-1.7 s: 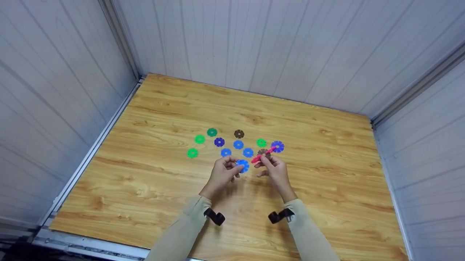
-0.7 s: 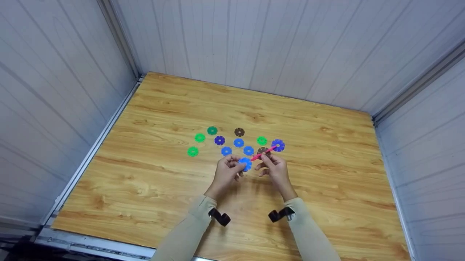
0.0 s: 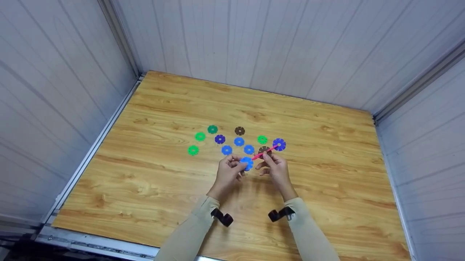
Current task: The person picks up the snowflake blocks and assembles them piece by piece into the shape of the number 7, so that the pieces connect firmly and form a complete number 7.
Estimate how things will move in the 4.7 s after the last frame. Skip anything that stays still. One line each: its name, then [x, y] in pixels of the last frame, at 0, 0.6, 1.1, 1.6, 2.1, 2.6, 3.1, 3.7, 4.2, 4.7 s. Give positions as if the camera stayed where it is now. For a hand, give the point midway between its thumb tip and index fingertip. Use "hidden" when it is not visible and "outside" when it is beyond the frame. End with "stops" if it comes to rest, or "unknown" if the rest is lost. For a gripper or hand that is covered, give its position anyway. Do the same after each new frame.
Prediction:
blue snowflake block: [247, 164] [249, 164] [251, 166] [253, 166] [257, 171] [256, 167] [257, 168] [262, 167] stops
left hand: [243, 161] [245, 160] [246, 162] [247, 163] [252, 169] [252, 166] [253, 166] [237, 162] [224, 145] [224, 147]
right hand: [258, 152] [259, 152] [259, 155] [259, 157] [260, 157] [257, 164] [257, 166] [262, 166] stops

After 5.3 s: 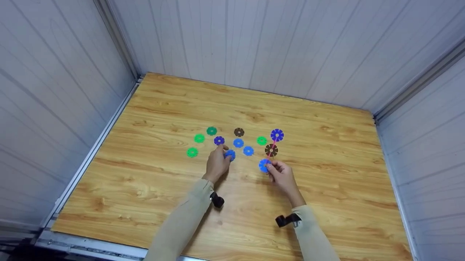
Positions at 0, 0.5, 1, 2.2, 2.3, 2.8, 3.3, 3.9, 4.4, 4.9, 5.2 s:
blue snowflake block: [230, 155] [246, 160] [252, 161] [258, 170] stops
left hand: [228, 151] [241, 157] [247, 161] [254, 170] [254, 170] [255, 171] [257, 171] [256, 169] [225, 154] [199, 146] [195, 145]

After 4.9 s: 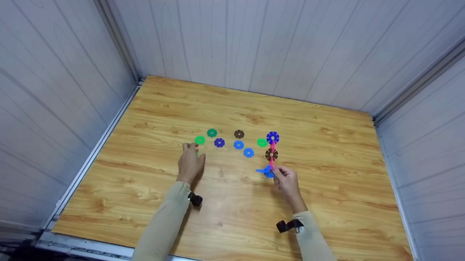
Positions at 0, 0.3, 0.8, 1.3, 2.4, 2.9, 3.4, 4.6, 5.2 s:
bright green snowflake block: [193, 153] [193, 153] [192, 153] [192, 155] [227, 160] [244, 164] [248, 165] [250, 167] [252, 169]
left hand: [199, 148] [195, 147] [194, 151] [193, 152] [224, 156] [241, 159] [245, 160] [248, 163] [249, 164]

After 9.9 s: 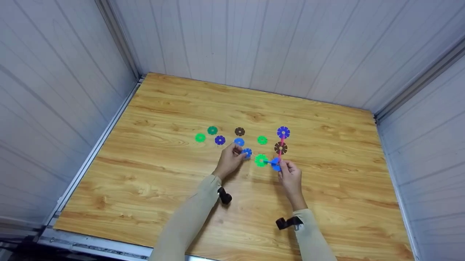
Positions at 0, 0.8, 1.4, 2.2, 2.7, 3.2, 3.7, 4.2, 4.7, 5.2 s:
blue snowflake block: [277, 164] [278, 164] [279, 164] [279, 165] [280, 166] [281, 164] [284, 159] [285, 155] stops
blue snowflake block: [270, 162] [271, 161] [271, 162] [272, 165] [273, 165] [274, 163] [276, 161] stops
bright green snowflake block: [262, 160] [262, 159] [263, 161] [263, 163] [264, 164] [266, 164] [267, 163] stops
blue snowflake block: [246, 153] [249, 157] [250, 158] [253, 162] [255, 162] [256, 163] [258, 165] [260, 166] stops
left hand: [242, 151] [245, 155] [245, 157] [250, 161] [252, 163] [253, 164] [254, 166] stops
right hand: [277, 161] [278, 160] [279, 161] [279, 162] [281, 162] [281, 160] [284, 159] [268, 164] stops

